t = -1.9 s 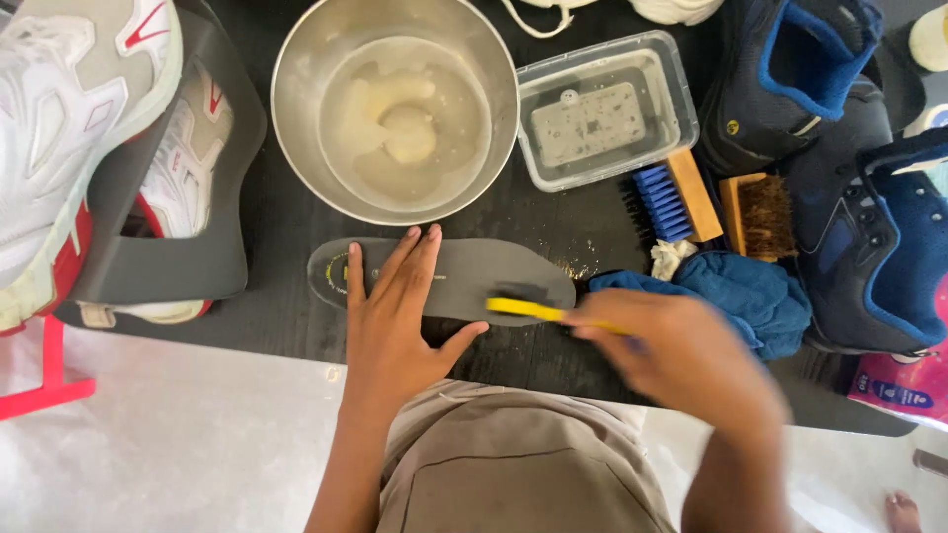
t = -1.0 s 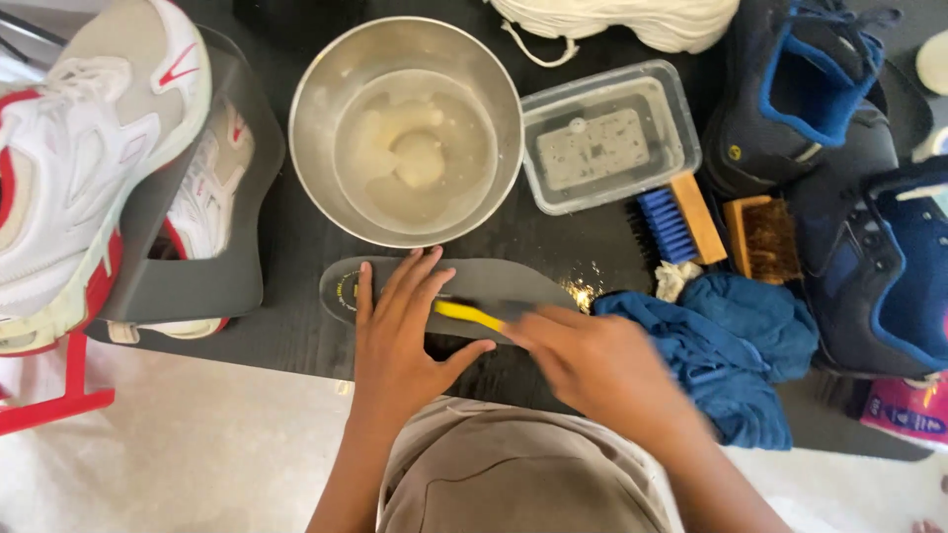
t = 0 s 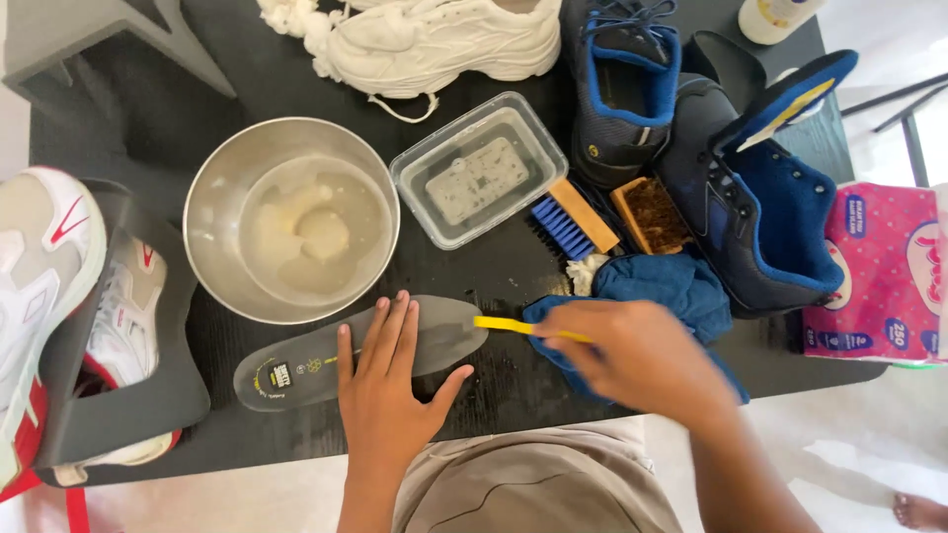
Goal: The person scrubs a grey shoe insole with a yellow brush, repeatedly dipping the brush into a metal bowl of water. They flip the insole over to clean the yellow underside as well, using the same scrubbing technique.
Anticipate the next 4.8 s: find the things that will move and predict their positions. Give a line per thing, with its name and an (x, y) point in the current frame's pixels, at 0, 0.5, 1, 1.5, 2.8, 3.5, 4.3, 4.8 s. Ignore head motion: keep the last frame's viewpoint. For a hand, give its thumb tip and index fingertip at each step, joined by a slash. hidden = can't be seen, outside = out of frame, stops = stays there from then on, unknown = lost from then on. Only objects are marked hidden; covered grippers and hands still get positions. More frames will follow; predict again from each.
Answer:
yellow brush: (545, 330) (534, 342) (471, 343) (487, 340) (477, 335) (479, 329) (499, 337) (520, 340)
left hand: (467, 364)/(415, 304) (422, 354)/(378, 308) (449, 364)/(380, 305) (453, 369)/(378, 309) (456, 370)/(362, 305) (458, 366)/(390, 308) (426, 354)/(412, 312) (434, 361)/(414, 310)
right hand: (562, 347)/(545, 347) (549, 356)/(535, 341) (482, 351)/(482, 359) (499, 348)/(494, 355) (487, 338)/(503, 340) (491, 335)/(496, 334) (512, 354)/(532, 361) (537, 351)/(533, 347)

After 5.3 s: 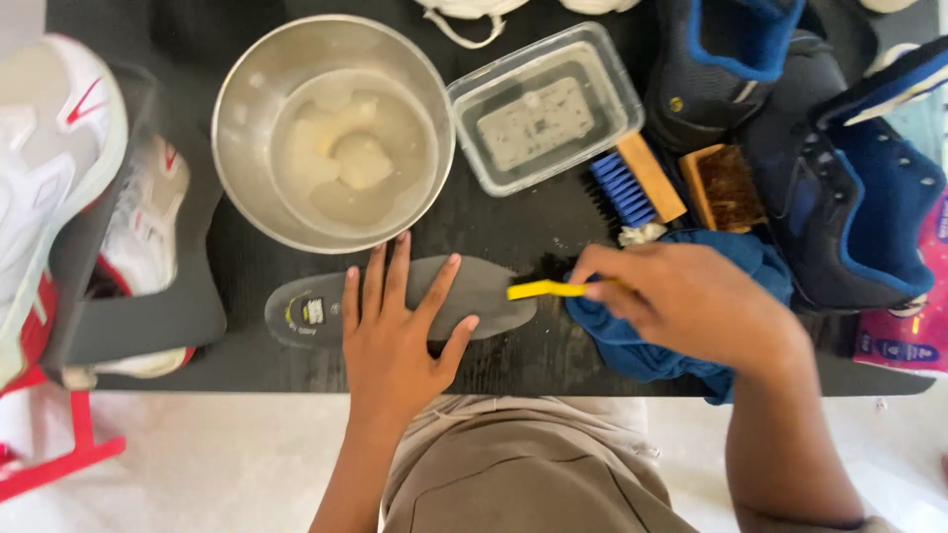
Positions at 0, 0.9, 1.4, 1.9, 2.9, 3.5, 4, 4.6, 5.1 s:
yellow brush: (578, 290) (524, 324) (537, 310) (547, 287) (549, 267) (578, 300) (613, 298) (539, 280) (561, 275)
grey shoe insole: (401, 301) (395, 304) (397, 303) (397, 303) (398, 301) (405, 309) (450, 304) (461, 297) (461, 286)
left hand: (472, 313)/(458, 259) (463, 313)/(454, 257) (443, 306)/(452, 258) (447, 306)/(453, 259) (434, 304)/(450, 256) (311, 323)/(275, 294) (372, 337)/(362, 349) (388, 317)/(391, 309) (380, 319)/(400, 304)
right hand: (596, 296)/(578, 289) (528, 284)/(553, 323) (555, 272)/(565, 310) (542, 247)/(568, 274) (552, 230)/(567, 254) (588, 291)/(585, 299) (629, 285)/(631, 312) (524, 269)/(527, 290) (530, 263)/(535, 293)

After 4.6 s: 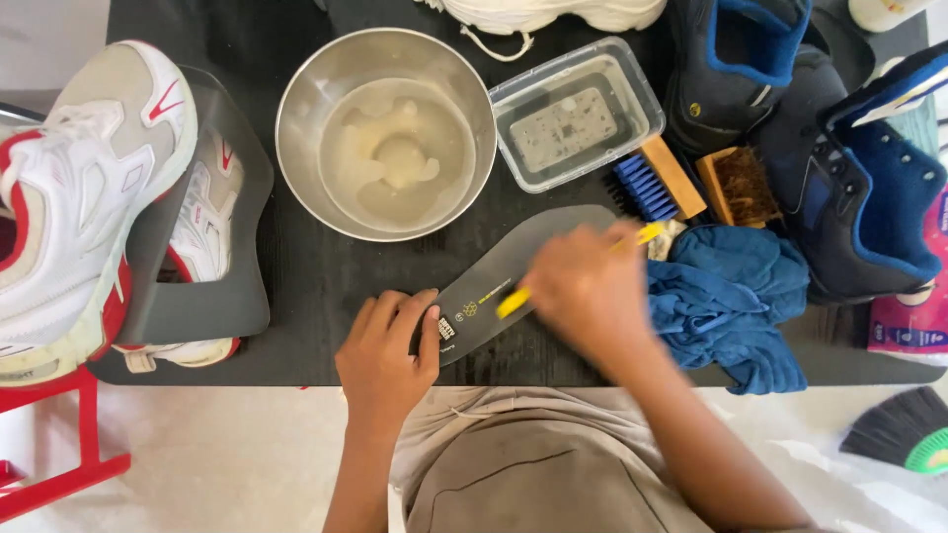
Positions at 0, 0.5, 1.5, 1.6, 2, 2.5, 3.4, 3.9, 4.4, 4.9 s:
yellow brush: (575, 268) (597, 262) (574, 237) (503, 297) (482, 296) (601, 204) (611, 224) (551, 288) (597, 230) (562, 283)
left hand: (433, 303)/(434, 296) (425, 304)/(445, 290) (490, 366)/(438, 287) (491, 366)/(436, 286) (486, 367)/(428, 295) (478, 352)/(431, 295) stops
right hand: (560, 258)/(563, 277) (566, 251)/(572, 279) (542, 237)/(550, 252) (496, 303)/(483, 324) (464, 290)/(463, 323) (577, 199)/(577, 222) (586, 211)/(584, 233) (517, 278)/(529, 324) (580, 215)/(585, 244) (531, 276)/(541, 311)

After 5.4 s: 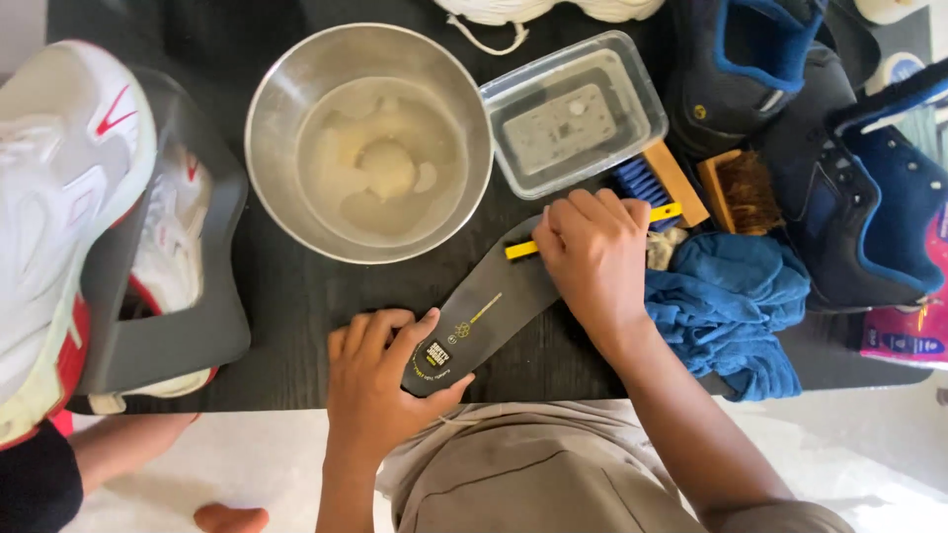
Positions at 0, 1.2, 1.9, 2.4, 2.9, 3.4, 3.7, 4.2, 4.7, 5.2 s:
yellow brush: (590, 232) (431, 160) (636, 119) (636, 137) (657, 169) (610, 280) (611, 282) (569, 293) (605, 276) (522, 320)
grey shoe insole: (495, 296) (457, 277) (493, 242) (512, 244) (494, 271) (488, 277) (485, 280) (485, 282) (481, 288) (481, 289)
left hand: (467, 374)/(436, 318) (413, 287)/(364, 246) (495, 298)/(504, 285) (561, 235)/(563, 214) (517, 291)/(501, 260) (484, 300)/(489, 264) (461, 312)/(488, 266) (459, 323)/(488, 269) (456, 314)/(450, 278) (430, 320)/(445, 277)
right hand: (565, 209)/(572, 251) (432, 162)/(426, 164) (644, 125)/(650, 116) (649, 131)/(643, 126) (678, 166)/(662, 167) (598, 285)/(617, 289) (604, 282)/(612, 290) (555, 297)/(566, 298) (591, 271)/(607, 284) (511, 325)/(529, 334)

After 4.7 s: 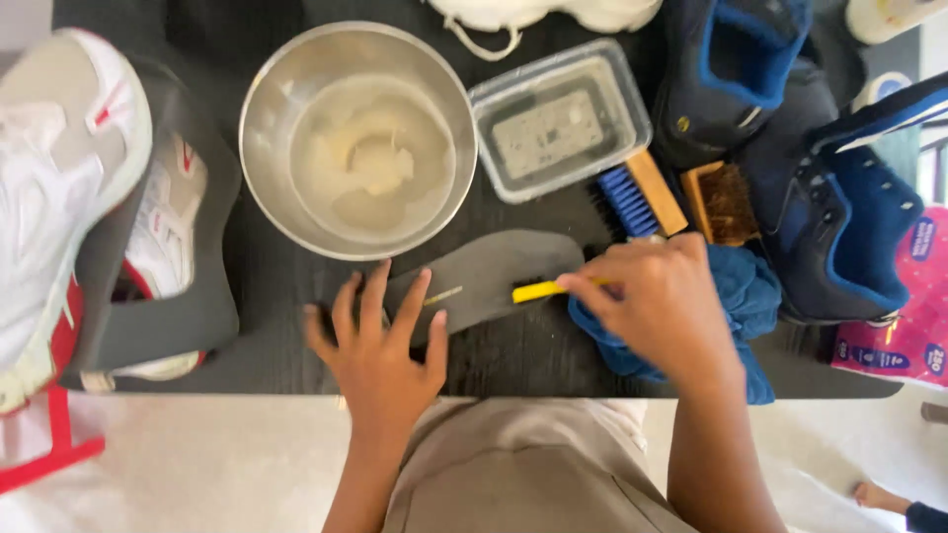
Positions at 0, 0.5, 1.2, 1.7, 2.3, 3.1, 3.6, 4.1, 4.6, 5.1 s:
yellow brush: (578, 283) (495, 321) (502, 307) (525, 287) (491, 307) (520, 246) (486, 262) (568, 247) (554, 248) (512, 265)
left hand: (434, 312)/(429, 278) (409, 316)/(425, 276) (393, 325)/(416, 280) (394, 323)/(416, 278) (395, 319)/(418, 274) (396, 319)/(401, 270) (404, 321)/(417, 271) (449, 318)/(419, 270) stops
right hand: (564, 277)/(579, 290) (485, 325)/(502, 335) (494, 310)/(509, 321) (513, 285)/(525, 297) (481, 307)/(492, 315) (508, 245)/(523, 240) (473, 265)/(493, 267) (560, 245)/(564, 246) (543, 244)/(551, 246) (500, 268)/(508, 267)

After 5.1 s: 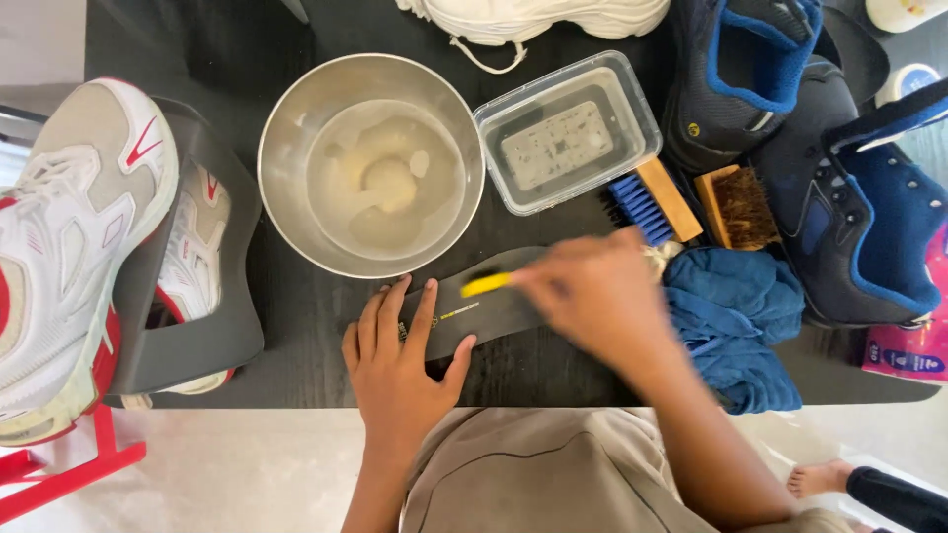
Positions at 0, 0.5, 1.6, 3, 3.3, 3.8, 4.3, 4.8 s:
yellow brush: (524, 277) (582, 292) (629, 263) (620, 288) (595, 295) (646, 287) (595, 280) (612, 272)
grey shoe insole: (471, 305) (475, 304) (500, 294) (496, 303) (483, 316) stops
left hand: (466, 333)/(432, 286) (468, 335)/(441, 288) (504, 327)/(493, 269) (505, 338)/(499, 294) (501, 350)/(487, 311) (508, 346)/(486, 312) stops
right hand: (512, 280)/(521, 279) (568, 291)/(575, 295) (616, 258)/(629, 272) (604, 290)/(624, 296) (574, 291)/(604, 298) (630, 283)/(670, 296) (576, 274)/(606, 284) (596, 267)/(623, 280)

